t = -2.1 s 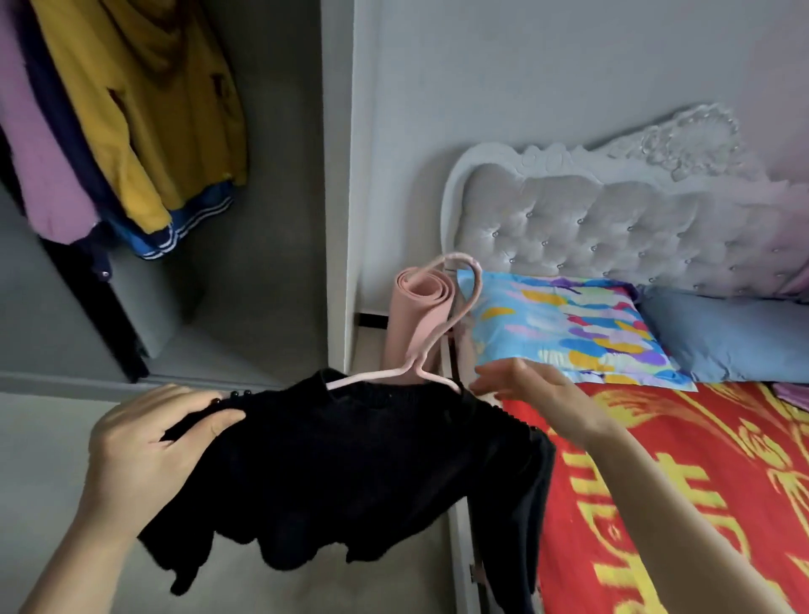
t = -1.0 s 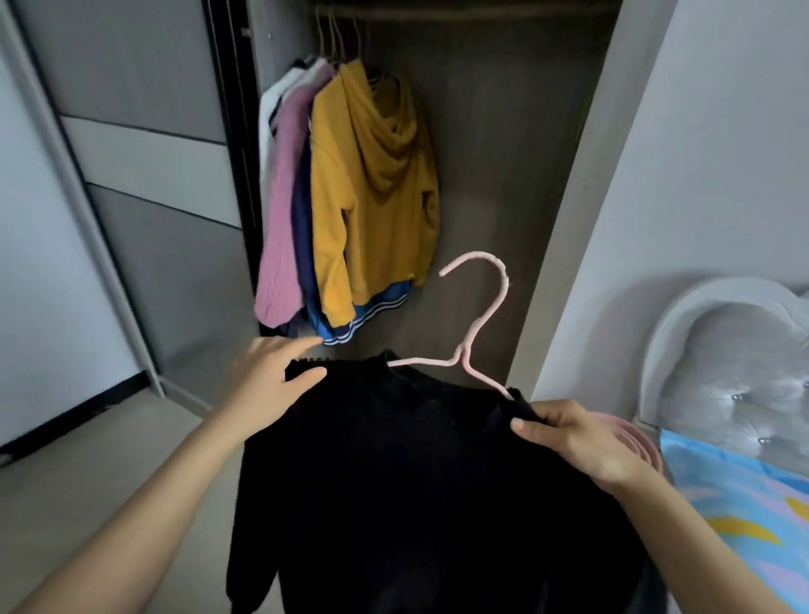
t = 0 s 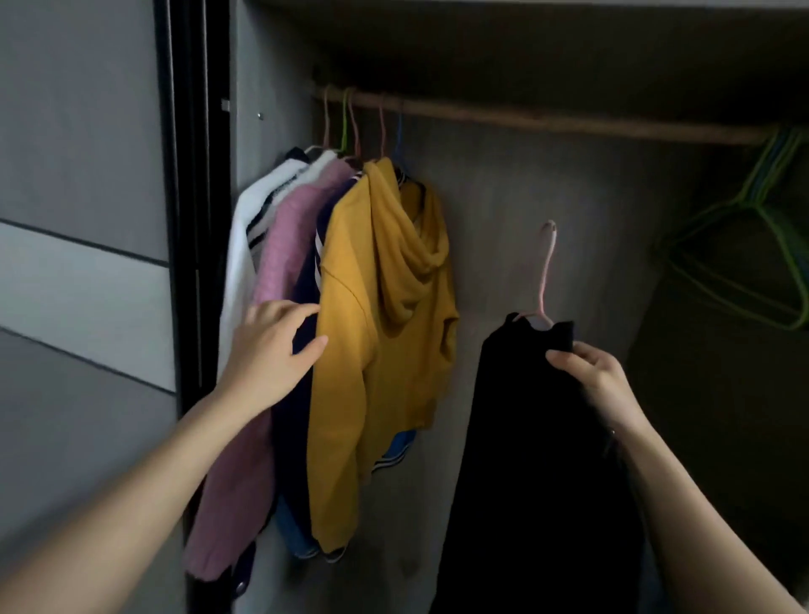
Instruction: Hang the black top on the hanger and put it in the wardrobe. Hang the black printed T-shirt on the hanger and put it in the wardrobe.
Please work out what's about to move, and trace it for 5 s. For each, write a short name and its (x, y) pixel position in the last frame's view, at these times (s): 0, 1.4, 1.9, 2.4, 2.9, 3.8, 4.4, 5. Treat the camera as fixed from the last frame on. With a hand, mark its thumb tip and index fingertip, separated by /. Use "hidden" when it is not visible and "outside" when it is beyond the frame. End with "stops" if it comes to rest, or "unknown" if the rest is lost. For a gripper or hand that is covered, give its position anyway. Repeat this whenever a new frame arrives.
black long-sleeved top: (537, 481) (378, 286) (387, 287) (387, 287) (387, 287) (387, 287) (387, 287) hidden
pink hanger: (541, 319) (418, 163) (423, 169) (423, 169) (423, 169) (423, 169) hidden hidden
green hanger: (740, 247) (740, 247) (740, 247) (740, 247) (739, 248) (566, 369) outside hidden
left hand: (324, 331)/(315, 298) (235, 182)/(234, 140) (357, 209)/(362, 187) (484, 266)/(488, 254) (485, 279)/(487, 265) (509, 354)/(508, 300) (600, 559)/(617, 562) outside
right hand: (540, 349)/(537, 351) (401, 180)/(401, 186) (484, 214)/(491, 231) (804, 268)/outside (790, 285)/(793, 287) (717, 360)/(763, 396) outside unknown

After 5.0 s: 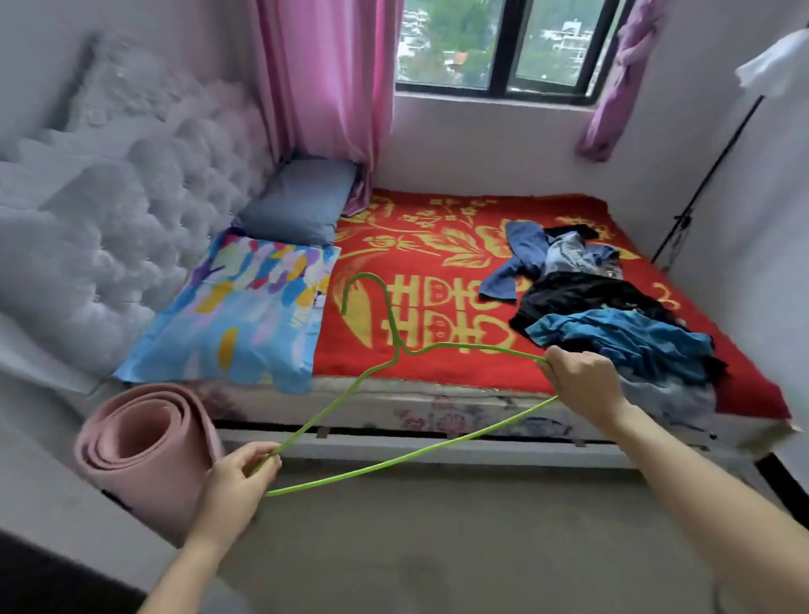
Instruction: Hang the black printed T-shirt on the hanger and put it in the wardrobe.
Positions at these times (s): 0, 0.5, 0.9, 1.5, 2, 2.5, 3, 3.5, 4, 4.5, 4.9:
green hanger: (404, 392) (466, 426) (506, 441) (612, 402) (601, 312) (617, 291) (682, 275) (717, 281) (689, 301) (698, 236) (684, 134)
black printed T-shirt: (582, 297) (582, 297) (582, 297) (582, 297) (582, 297) (582, 297) (582, 297) (582, 297) (597, 305) (622, 279) (626, 228)
left hand: (276, 464)/(283, 455) (402, 423)/(410, 424) (454, 422)/(462, 424) (551, 383)/(565, 382) (555, 309)/(563, 307) (597, 283)/(590, 299) (570, 260)/(575, 258) (589, 256)/(591, 257) (577, 266)/(585, 263) (584, 264)/(594, 261) (574, 234)/(582, 230)
right hand: (539, 345)/(559, 362) (643, 458)/(663, 486) (656, 516)/(669, 553) (735, 467)/(742, 482) (678, 365)/(683, 369) (626, 297)/(618, 305) (666, 271)/(656, 271) (704, 280)/(698, 286) (659, 315)/(663, 313) (684, 255)/(688, 249) (664, 155)/(686, 148)

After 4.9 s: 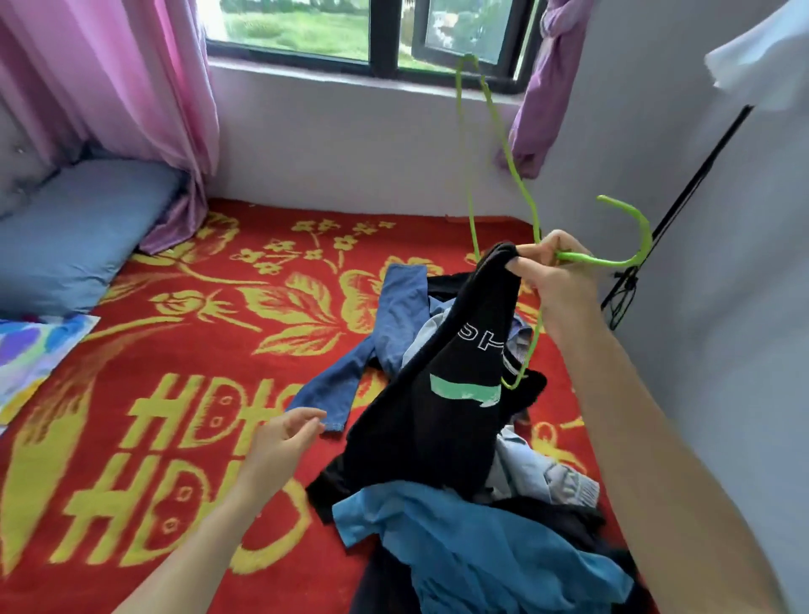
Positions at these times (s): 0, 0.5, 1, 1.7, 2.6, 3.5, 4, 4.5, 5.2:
green hanger: (512, 247) (170, 116) (227, 245) (205, 469) (192, 456) (208, 480) (299, 318) (347, 469) (277, 484)
black printed T-shirt: (442, 399) (289, 391) (248, 426) (167, 544) (182, 536) (132, 512) (154, 455) (206, 533) (195, 556)
left hand: (318, 420)/(330, 418) (182, 400)/(201, 332) (171, 399)/(161, 418) (103, 499)/(146, 474) (161, 462)/(166, 446) outside outside (76, 453)/(76, 441) (97, 497)/(112, 484)
right hand: (502, 263)/(540, 264) (203, 136)/(290, 135) (259, 288)/(250, 282) (163, 511)/(208, 479) (176, 437)/(203, 427) (191, 479)/(204, 445) (284, 319)/(288, 322) (334, 466)/(342, 455) (276, 470)/(286, 476)

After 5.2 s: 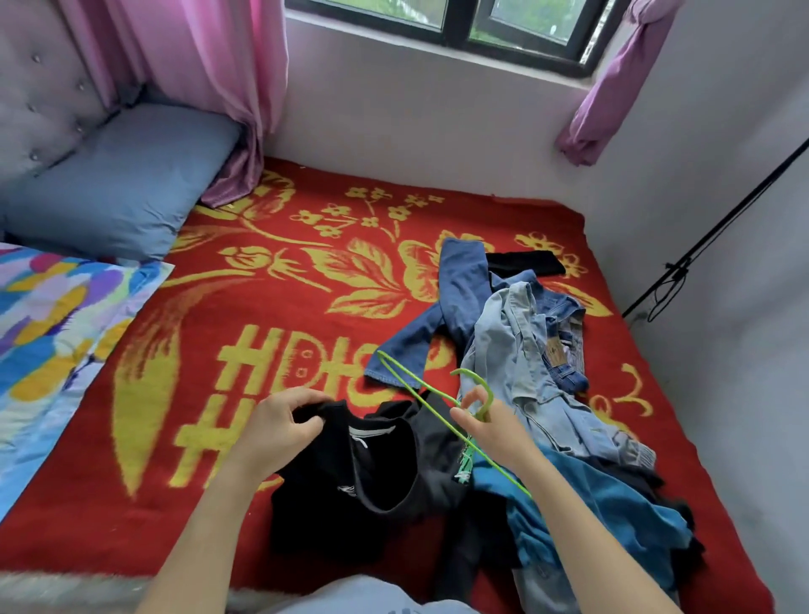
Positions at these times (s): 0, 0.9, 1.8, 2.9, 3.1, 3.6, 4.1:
green hanger: (455, 420) (477, 434) (401, 393) (359, 400) (357, 393) (343, 378) (385, 392)
black printed T-shirt: (360, 481) (362, 485) (347, 469) (337, 473) (349, 468) (343, 458) (359, 465)
left hand: (318, 417)/(339, 406) (323, 427)/(345, 415) (364, 382)/(382, 362) (316, 387)/(339, 375) (305, 383)/(344, 360) (288, 359)/(294, 337) (340, 370)/(353, 354)
right hand: (450, 409)/(465, 413) (489, 389)/(521, 424) (449, 347)/(445, 348) (504, 407)/(499, 405) (527, 385)/(523, 383) (530, 369)/(517, 367) (515, 361)/(510, 353)

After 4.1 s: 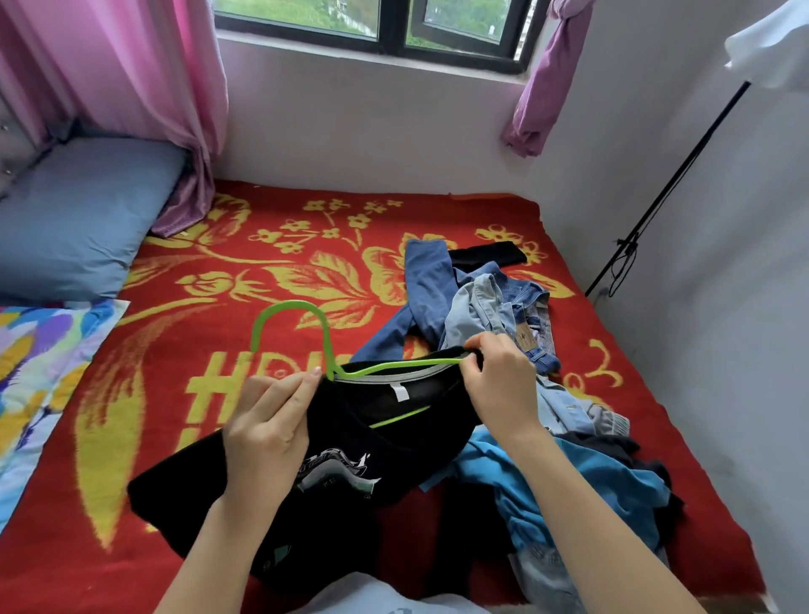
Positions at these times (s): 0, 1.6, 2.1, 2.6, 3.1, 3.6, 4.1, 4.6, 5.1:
green hanger: (348, 399) hidden (279, 125) (372, 239) (391, 270) (327, 362) outside hidden hidden
black printed T-shirt: (329, 475) hidden (311, 331) (354, 374) (351, 414) (327, 471) outside outside hidden

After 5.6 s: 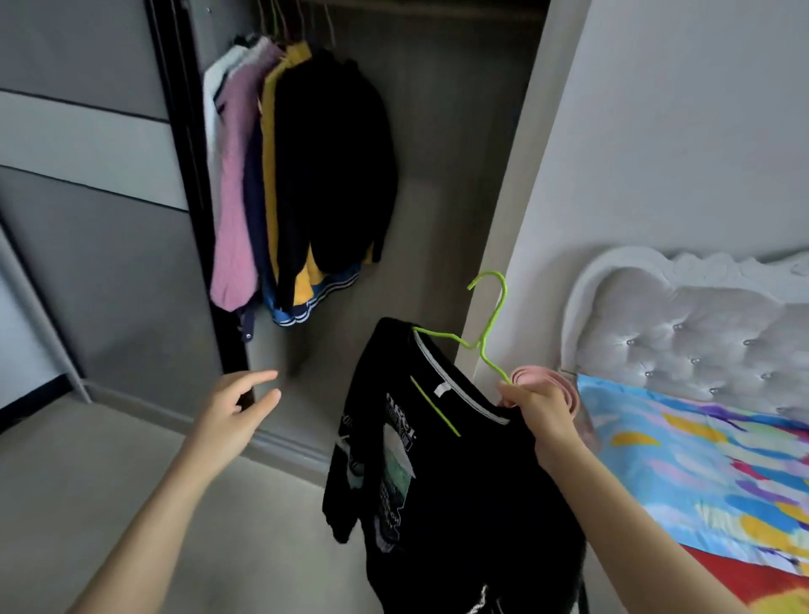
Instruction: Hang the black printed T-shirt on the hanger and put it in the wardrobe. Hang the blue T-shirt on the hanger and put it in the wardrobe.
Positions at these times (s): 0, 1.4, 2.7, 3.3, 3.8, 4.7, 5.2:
green hanger: (461, 373) (363, 95) (329, 50) (335, 52) (335, 52) hidden hidden
black printed T-shirt: (449, 494) (342, 154) (311, 126) (325, 119) stops
blue hanger: hidden (516, 102) (516, 102) (516, 102) (522, 92) (414, 247) (439, 328)
left hand: (277, 393)/(284, 373) (290, 93)/(286, 91) (292, 96)/(292, 93) (376, 130)/(377, 140) (410, 148)/(412, 159) (406, 220)/(404, 230) (438, 298)/(434, 313)
right hand: (493, 385)/(505, 405) (370, 99)/(362, 99) (330, 51)/(329, 64) (460, 88)/(475, 75) (523, 109)/(528, 109) (447, 224)/(454, 228) (491, 331)/(493, 336)

